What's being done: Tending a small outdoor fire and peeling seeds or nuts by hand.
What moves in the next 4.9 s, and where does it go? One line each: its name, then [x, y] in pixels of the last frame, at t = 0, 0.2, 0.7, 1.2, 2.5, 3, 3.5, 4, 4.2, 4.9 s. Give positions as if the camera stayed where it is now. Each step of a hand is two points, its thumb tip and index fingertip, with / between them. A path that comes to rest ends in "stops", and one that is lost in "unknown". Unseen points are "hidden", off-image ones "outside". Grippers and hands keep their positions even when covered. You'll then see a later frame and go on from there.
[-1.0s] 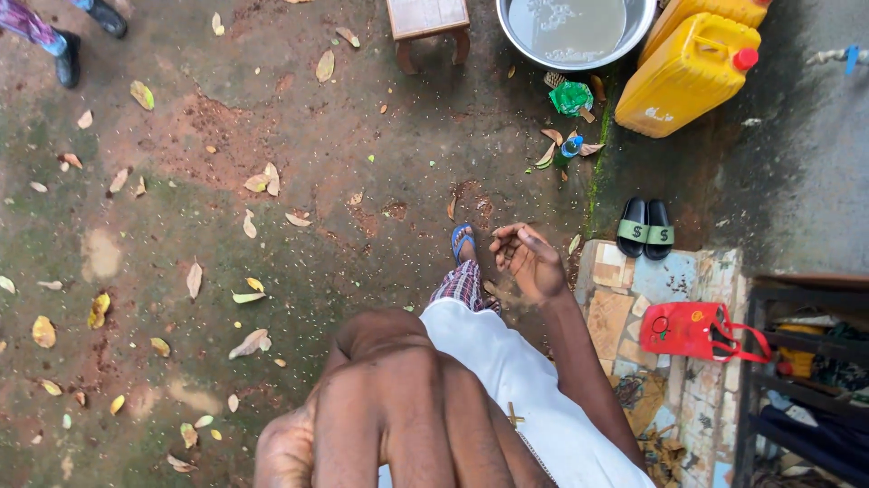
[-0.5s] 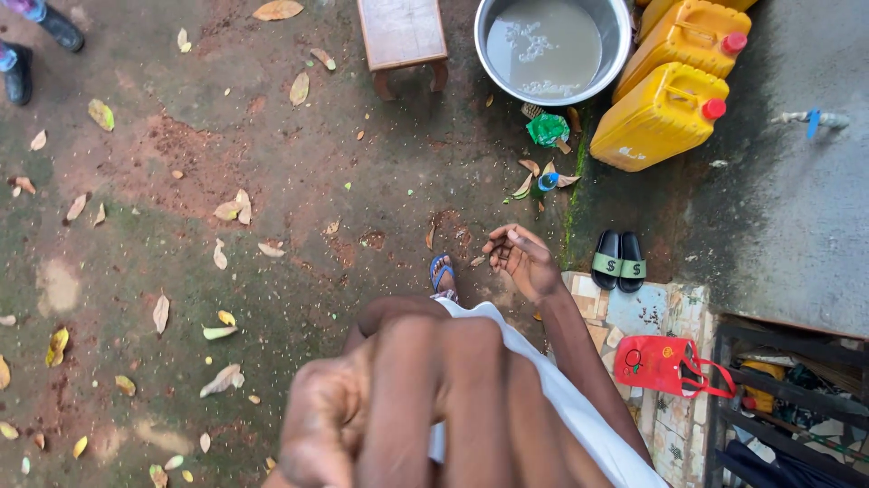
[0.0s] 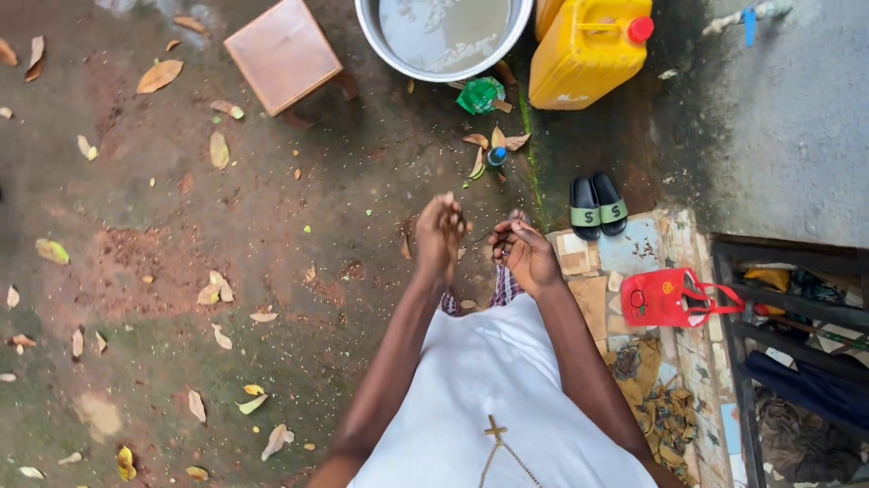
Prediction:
yellow jerrycan with red cap: [589, 52] [589, 52] [589, 52] [595, 56] [582, 68] stops
left hand: [448, 199]/[452, 209] [493, 184]/[496, 192] [584, 93]/[578, 102] [559, 83]/[562, 94] [408, 300]/[412, 297] [491, 386]/[489, 384] outside outside outside outside
right hand: [519, 224]/[501, 227] [554, 167]/[539, 172] [595, 44]/[596, 43] [579, 26]/[597, 28] [414, 306]/[412, 301] [499, 400]/[505, 394] outside outside outside outside

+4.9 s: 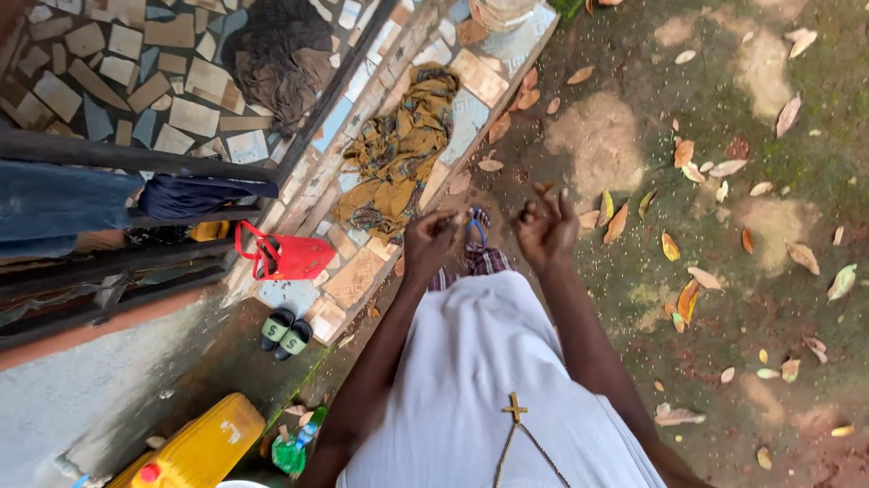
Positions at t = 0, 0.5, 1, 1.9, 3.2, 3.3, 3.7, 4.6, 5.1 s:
left hand: [458, 221]/[459, 214] [447, 152]/[429, 141] [407, 207]/[406, 215] [299, 73]/[310, 74] outside outside outside outside outside
right hand: [547, 193]/[526, 194] [565, 182]/[534, 171] [559, 193]/[553, 195] outside outside outside outside outside outside

